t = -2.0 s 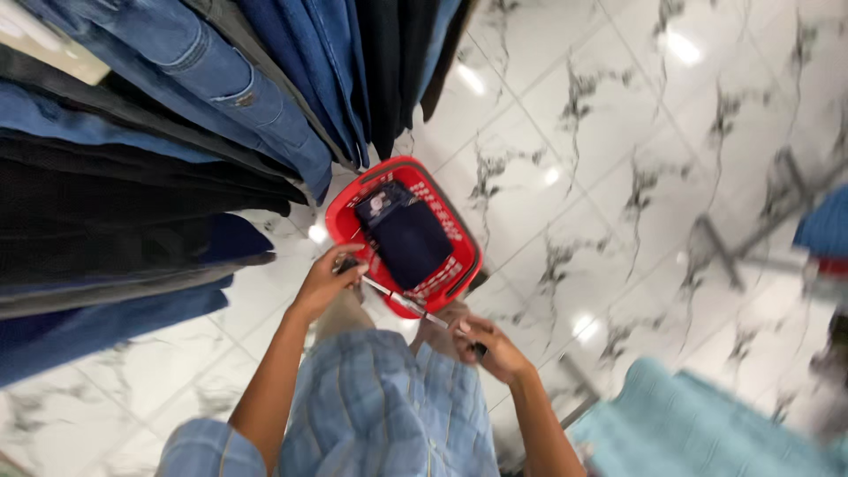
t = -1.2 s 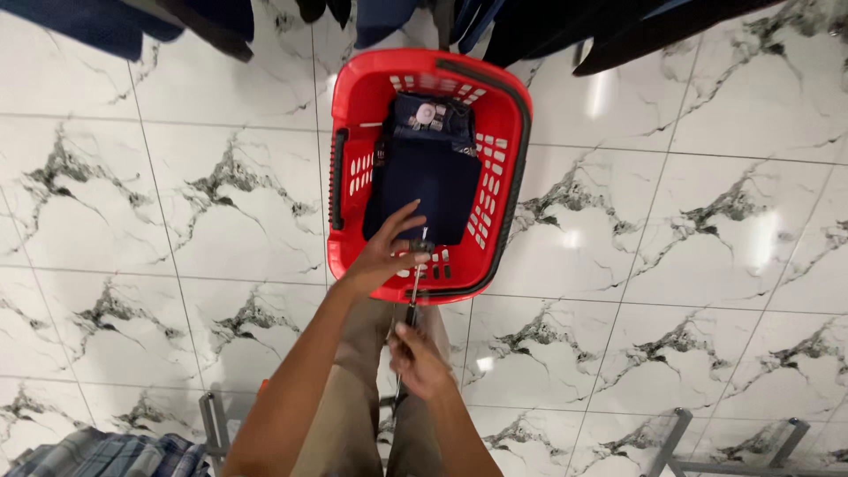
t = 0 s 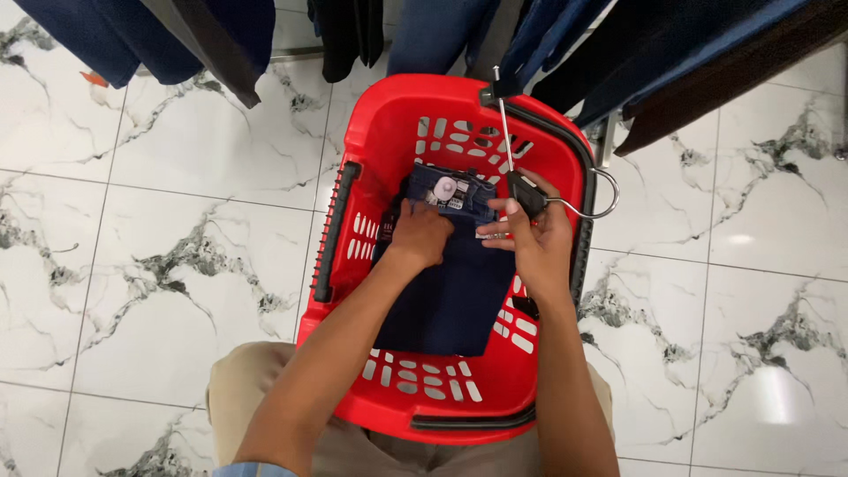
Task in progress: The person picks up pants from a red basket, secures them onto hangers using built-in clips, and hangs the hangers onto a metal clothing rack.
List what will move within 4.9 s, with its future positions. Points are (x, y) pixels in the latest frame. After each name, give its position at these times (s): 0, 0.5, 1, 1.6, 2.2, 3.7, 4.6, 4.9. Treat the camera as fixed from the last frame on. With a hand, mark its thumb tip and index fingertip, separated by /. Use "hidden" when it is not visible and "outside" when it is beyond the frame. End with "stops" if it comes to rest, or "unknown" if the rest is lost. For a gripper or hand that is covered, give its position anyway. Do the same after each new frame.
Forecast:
metal and black clip hanger: (526, 196) (485, 231) (734, 282) (735, 357) (778, 341) (574, 174) (601, 185) (513, 175)
dark navy pants: (444, 289) (432, 304) (510, 263) (558, 342) (551, 303) (457, 248) (340, 248) (389, 295)
left hand: (438, 260)/(443, 236) (440, 273)/(442, 231) (446, 217)/(434, 208) (460, 272)/(414, 244) (435, 220)/(416, 157) (346, 219)/(325, 189) (253, 196)/(222, 135) (376, 284)/(379, 230)
right hand: (514, 202)/(525, 175) (462, 255)/(471, 217) (639, 316)/(672, 256) (697, 359)/(717, 344) (709, 355)/(758, 322) (520, 180)/(553, 161) (561, 174)/(604, 179) (465, 180)/(510, 168)

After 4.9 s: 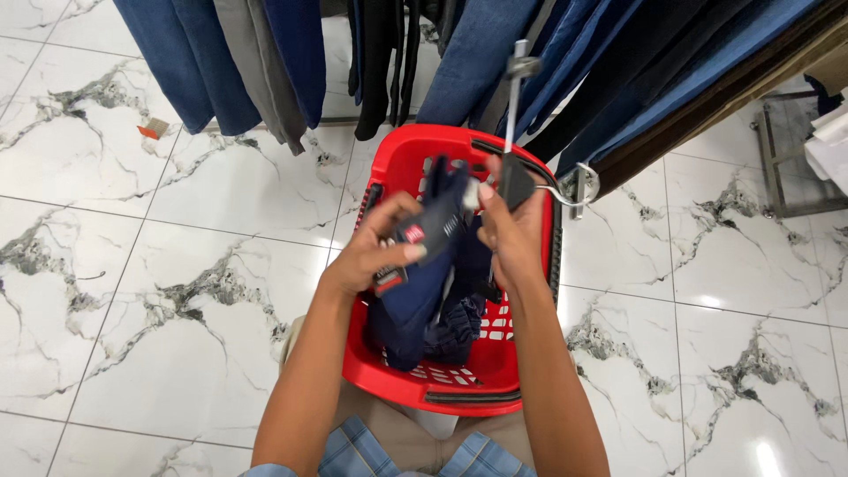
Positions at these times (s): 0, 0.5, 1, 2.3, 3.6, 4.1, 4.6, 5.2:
metal and black clip hanger: (514, 182) (505, 229) (472, 235) (466, 182) (600, 180) (556, 163) (480, 159) (482, 162)
dark navy pants: (424, 272) (420, 268) (436, 263) (400, 266) (453, 207) (436, 199) (441, 197) (468, 201)
left hand: (418, 257)/(420, 220) (400, 207)/(399, 190) (423, 256)/(417, 229) (339, 272)/(341, 281) (336, 147)/(329, 140) (397, 181)/(350, 129) (401, 177)/(348, 131) (422, 185)/(415, 146)
right hand: (482, 185)/(512, 178) (468, 230)/(499, 226) (445, 249)/(460, 240) (442, 189)/(439, 165) (574, 179)/(583, 190) (539, 170)/(575, 154) (476, 152)/(490, 150) (476, 156)/(491, 148)

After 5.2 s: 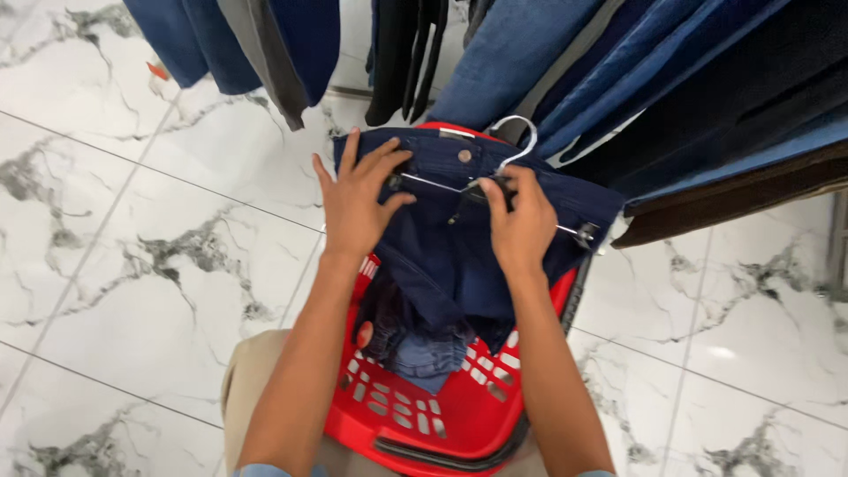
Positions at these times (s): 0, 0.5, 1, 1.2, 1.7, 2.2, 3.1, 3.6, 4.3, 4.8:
metal and black clip hanger: (488, 189) (461, 173) (448, 194) (454, 193) (445, 163) (439, 173) (428, 170) (439, 162) (431, 153) (437, 148)
dark navy pants: (457, 238) (425, 228) (420, 237) (420, 237) (423, 226) (415, 238) (406, 240) (415, 237) (411, 231) (415, 222)
left hand: (412, 202)/(410, 156) (374, 170)/(361, 150) (377, 176)/(364, 142) (389, 185)/(336, 108) (371, 193)/(357, 153) (371, 185)/(372, 170) (371, 182)/(369, 174) (360, 167)/(366, 157) (341, 152)/(361, 149) (330, 147)/(350, 151)
right hand: (483, 181)/(503, 174) (457, 165)/(481, 152) (381, 173)/(380, 144) (377, 175)/(378, 145) (421, 147)/(408, 104) (391, 182)/(387, 143) (380, 185)/(372, 160) (376, 178)/(370, 150) (369, 169)/(363, 138) (419, 162)/(435, 105)

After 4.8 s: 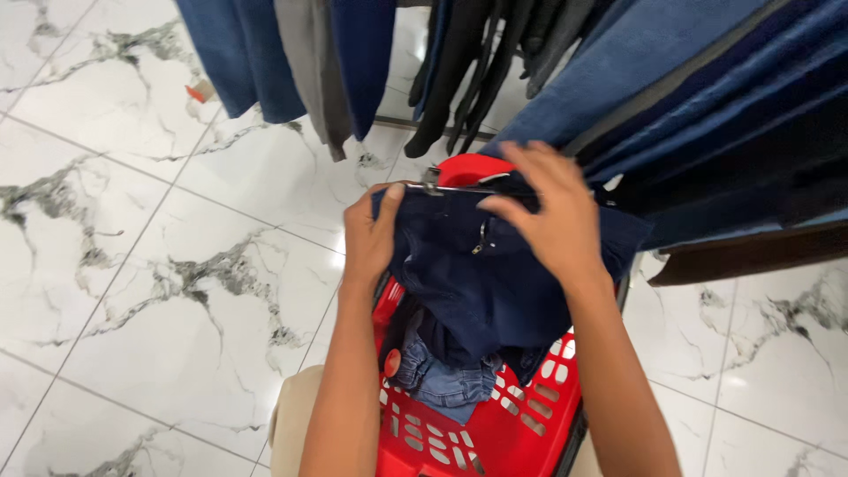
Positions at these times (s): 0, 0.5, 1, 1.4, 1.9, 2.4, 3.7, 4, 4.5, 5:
metal and black clip hanger: (501, 189) (506, 188) (513, 191) (512, 192) (524, 192) (532, 195) (548, 207) (539, 207) (540, 207) (529, 226)
dark navy pants: (484, 265) (490, 262) (486, 260) (493, 263) (497, 263) (518, 284) (537, 292) (529, 293) (531, 281) (517, 275)
left hand: (395, 185)/(412, 188) (403, 178)/(364, 147) (612, 202)/(597, 191) (610, 210)/(585, 201) (611, 222)/(627, 202) (624, 223)/(643, 211) (663, 264)/(670, 238) (657, 272)/(658, 241) (546, 245)/(562, 175) (445, 235)/(449, 224)
right hand: (484, 203)/(503, 149) (599, 219)/(618, 214) (618, 224)/(644, 213) (629, 231)/(638, 233) (641, 235)/(648, 239) (637, 232)/(649, 229) (645, 272)/(647, 266) (645, 270)/(649, 263) (645, 263)/(646, 252) (581, 249)/(590, 234)

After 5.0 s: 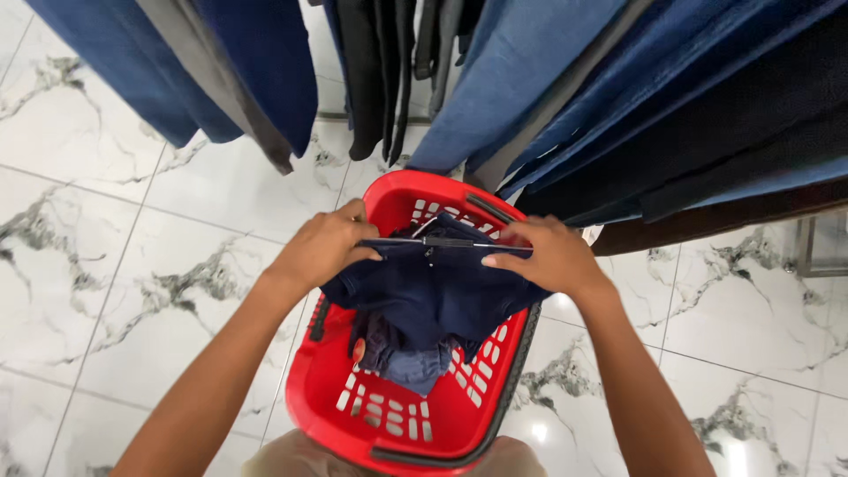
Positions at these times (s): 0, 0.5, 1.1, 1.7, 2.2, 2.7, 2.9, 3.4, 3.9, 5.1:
metal and black clip hanger: (447, 241) (391, 318) (312, 421) outside hidden hidden hidden hidden hidden hidden
dark navy pants: (435, 289) (364, 330) (294, 402) outside hidden hidden hidden hidden hidden hidden
left hand: (374, 256)/(378, 245) (302, 347)/(308, 336) (187, 476)/(196, 447) unknown
right hand: (488, 261)/(502, 242) (407, 332)/(418, 320) (360, 444)/(389, 413) outside unknown

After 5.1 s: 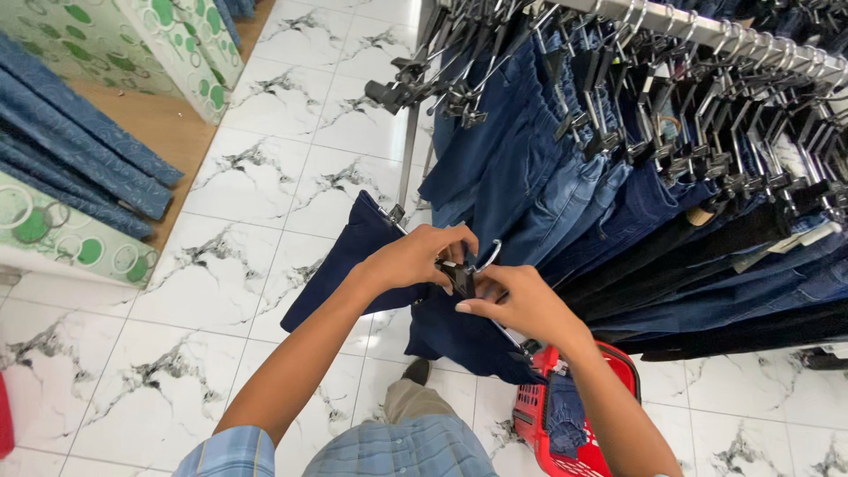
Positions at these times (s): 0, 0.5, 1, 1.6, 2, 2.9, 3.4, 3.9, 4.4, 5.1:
metal and black clip hanger: (460, 277) (482, 242) (498, 199) (512, 141) (520, 120) (531, 71) (534, 81) stops
dark navy pants: (431, 311) (471, 282) (483, 240) (468, 181) (477, 161) (488, 149) (488, 177) (494, 159) (501, 98) (502, 170)
bunch of empty clip hangers: (437, 73) (437, 73) (437, 73) (437, 73) (444, 66) (451, 85) (446, 78) (442, 81) (436, 65) (436, 65)
left hand: (454, 291)/(474, 254) (503, 194)/(528, 171) (528, 144)/(546, 139) (552, 35)/outside (530, 8)/outside (495, 21)/(488, 3) (497, 18)/(487, 1) (498, 20)/(486, 4) (500, 151)/(518, 133) (509, 144)/(499, 104)
right hand: (461, 307)/(470, 287) (477, 234)/(491, 245) (491, 192)/(505, 212) (503, 120)/(521, 140) (508, 98)/(525, 124) (518, 43)/(533, 70) (523, 67)/(543, 85) (522, 63)/(541, 73) (504, 199)/(546, 216) (495, 212)/(522, 229)

